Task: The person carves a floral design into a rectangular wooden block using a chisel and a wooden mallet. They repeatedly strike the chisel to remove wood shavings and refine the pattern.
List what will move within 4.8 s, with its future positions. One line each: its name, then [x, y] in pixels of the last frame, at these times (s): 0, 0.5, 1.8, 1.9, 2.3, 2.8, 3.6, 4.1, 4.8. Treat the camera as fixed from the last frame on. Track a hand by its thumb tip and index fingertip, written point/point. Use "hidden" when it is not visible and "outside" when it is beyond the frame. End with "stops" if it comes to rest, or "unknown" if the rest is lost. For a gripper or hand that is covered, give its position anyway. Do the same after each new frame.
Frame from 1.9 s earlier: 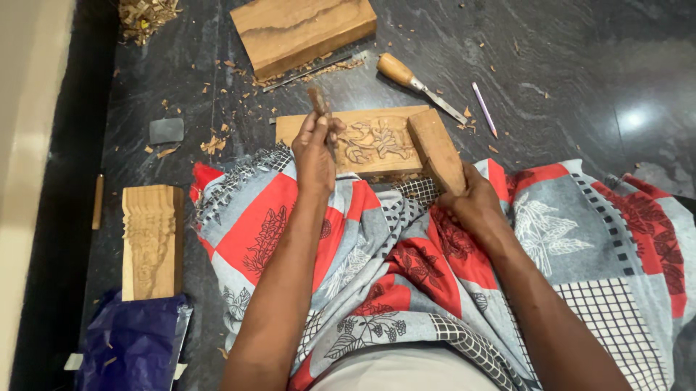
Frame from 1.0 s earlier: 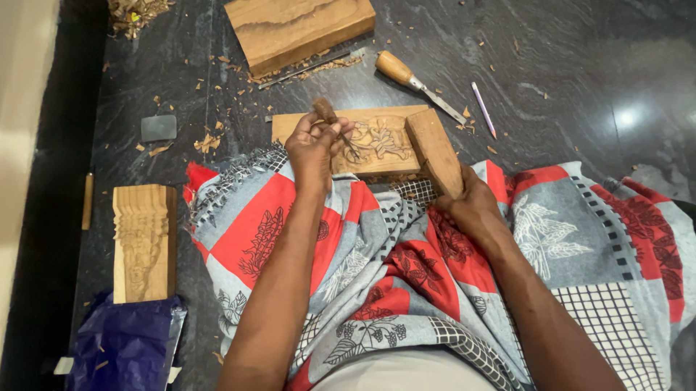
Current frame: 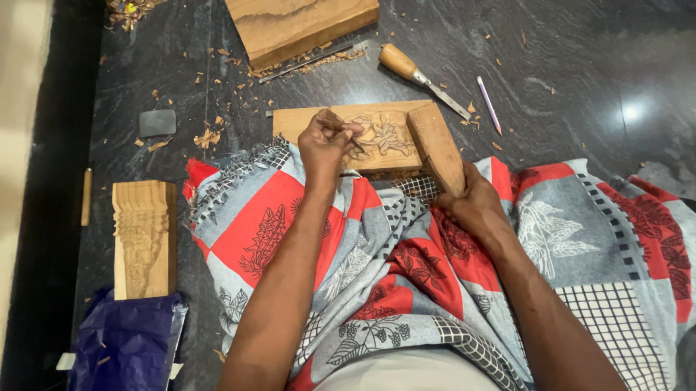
thin chisel with brown handle: [343, 130] [345, 130] [353, 149] [354, 150] [342, 134] [348, 136] [341, 130] [343, 130] [354, 136]
wooden mallet: [437, 149] [438, 151] [376, 147] [398, 131] [455, 114] [450, 105] [411, 111] [441, 110] [381, 121]
left hand: [348, 132]/[343, 119] [354, 133]/[350, 123] [359, 153]/[364, 143] [360, 147]/[360, 140] [344, 136]/[341, 126] [355, 140]/[359, 129] [356, 130]/[356, 126] [349, 130]/[349, 123] [360, 135]/[360, 125]
right hand: [437, 201]/[449, 161] [440, 200]/[450, 162] [407, 191]/[411, 141] [413, 179]/[436, 117] [443, 169]/[487, 122] [437, 170]/[489, 109] [423, 170]/[452, 110] [438, 166]/[478, 109] [410, 158]/[425, 96]

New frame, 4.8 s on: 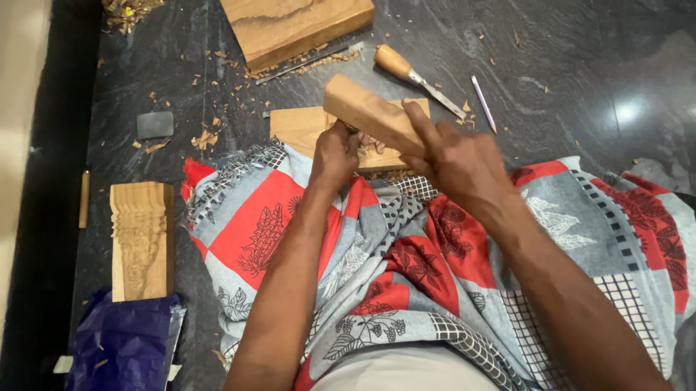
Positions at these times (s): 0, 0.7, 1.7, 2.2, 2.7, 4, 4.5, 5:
thin chisel with brown handle: [351, 135] [346, 130] [348, 128] [355, 126] [336, 124] [307, 115] [303, 119] [295, 124]
wooden mallet: [377, 117] [440, 68] [417, 71] [383, 109] [447, 96] [445, 122] [431, 141] [430, 143]
left hand: [357, 133]/[357, 123] [349, 134]/[348, 110] [353, 130]/[355, 113] [358, 133]/[361, 120] [339, 123]/[337, 105] [311, 111]/[307, 101] [302, 116]/[298, 106] [296, 120]/[290, 107]
right hand: [406, 154]/[420, 92] [432, 135]/[494, 67] [418, 136]/[473, 65] [413, 158]/[418, 97] [442, 155]/[486, 95] [436, 163]/[472, 115] [427, 187]/[448, 164] [426, 188]/[449, 166]

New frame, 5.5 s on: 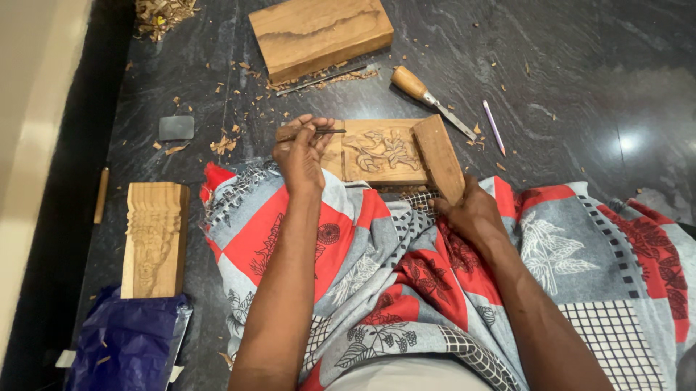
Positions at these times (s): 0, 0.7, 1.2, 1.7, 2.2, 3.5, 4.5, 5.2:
thin chisel with brown handle: [312, 131] [313, 131] [315, 132] [318, 131] [345, 132] [356, 135] [368, 154] [357, 137]
wooden mallet: [439, 159] [441, 159] [440, 158] [440, 159] [440, 158] [440, 157] [433, 139] [448, 134]
left hand: [311, 126]/[309, 116] [315, 129]/[309, 115] [315, 128]/[305, 123] [317, 126]/[311, 122] [351, 135]/[351, 126] [366, 149]/[367, 148] [366, 157]/[377, 151] [367, 148]/[371, 146]
right hand: [433, 203]/[460, 183] [434, 203]/[461, 183] [435, 203]/[462, 181] [434, 203]/[460, 182] [436, 201]/[461, 177] [436, 200]/[463, 176] [441, 188]/[469, 158] [449, 188]/[477, 168]

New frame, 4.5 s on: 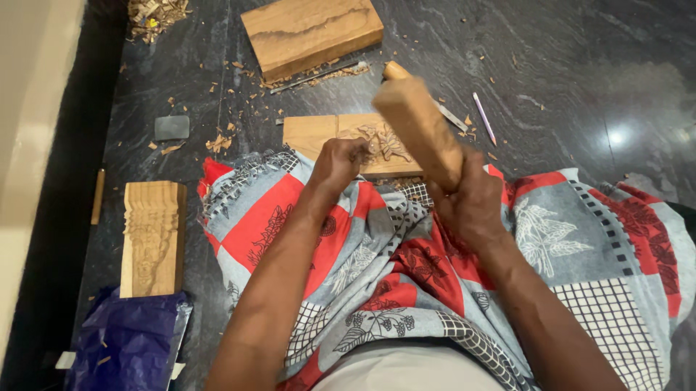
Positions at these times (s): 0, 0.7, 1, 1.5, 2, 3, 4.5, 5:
thin chisel with brown handle: [360, 151] [350, 135] [356, 143] [346, 132] [351, 135] [356, 135] [320, 121] [331, 132]
wooden mallet: [422, 133] [436, 129] [440, 116] [448, 119] [451, 115] [431, 127] [441, 139] [421, 157]
left hand: [358, 154]/[369, 148] [360, 146]/[363, 144] [362, 150]/[366, 146] [358, 141]/[361, 138] [363, 146]/[365, 146] [364, 149]/[367, 145] [334, 122]/[337, 118] [342, 135]/[346, 134]
right hand: [431, 181]/[457, 150] [439, 180]/[465, 160] [440, 166]/[468, 142] [447, 173]/[474, 154] [447, 170]/[475, 149] [435, 174]/[462, 153] [440, 191]/[461, 171] [424, 203]/[444, 185]

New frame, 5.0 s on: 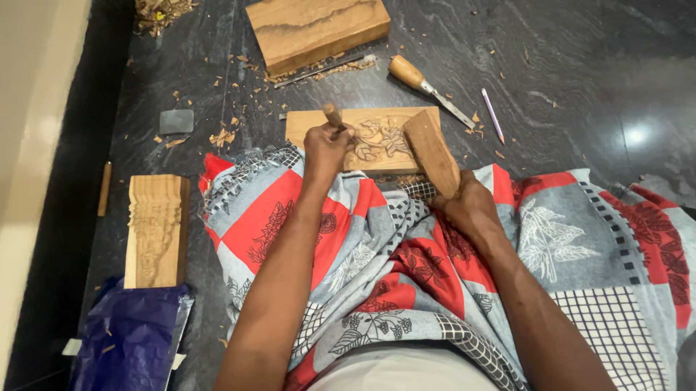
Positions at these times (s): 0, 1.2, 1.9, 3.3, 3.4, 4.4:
thin chisel with brown handle: [339, 126] [354, 129] [378, 140] [362, 127] [346, 125] [366, 132]
wooden mallet: [432, 153] [433, 152] [479, 118] [443, 114] [455, 115] [443, 117]
left hand: [350, 129]/[355, 128] [362, 138]/[362, 133] [373, 145]/[372, 146] [364, 133]/[363, 129] [357, 133]/[353, 132] [367, 136]/[366, 132]
right hand: [433, 200]/[455, 182] [434, 199]/[452, 183] [447, 175]/[484, 161] [442, 171]/[475, 153] [449, 172]/[481, 159] [442, 172]/[473, 154]

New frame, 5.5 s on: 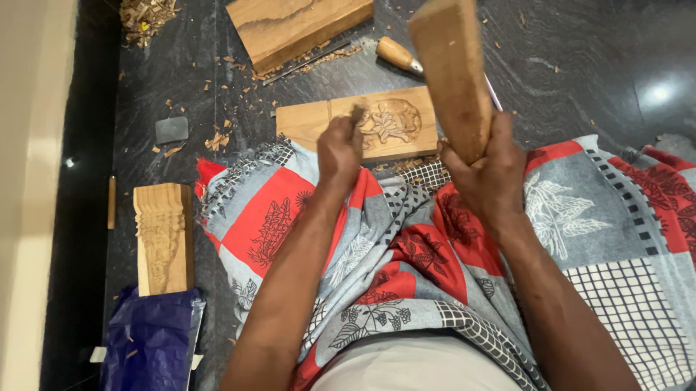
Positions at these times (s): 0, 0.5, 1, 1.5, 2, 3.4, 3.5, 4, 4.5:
thin chisel with brown handle: [355, 122] [324, 122] [331, 120] [365, 127] [287, 111] [319, 115] stops
wooden mallet: [455, 78] [457, 81] [448, 86] [406, 118] [429, 135] [418, 138] stops
left hand: [358, 128]/[356, 124] [338, 125]/[343, 129] [340, 125]/[340, 128] [364, 135]/[362, 135] [302, 110]/[305, 108] [326, 115]/[328, 110] [326, 115]/[328, 109] [328, 117]/[330, 112] [327, 119]/[331, 115]
right hand: [442, 144]/[479, 124] [449, 143]/[482, 121] [445, 145]/[473, 124] [430, 169]/[447, 143] [433, 184]/[442, 170] [418, 183]/[432, 170] [418, 184]/[434, 171] [420, 185]/[438, 175] [422, 185]/[441, 173]

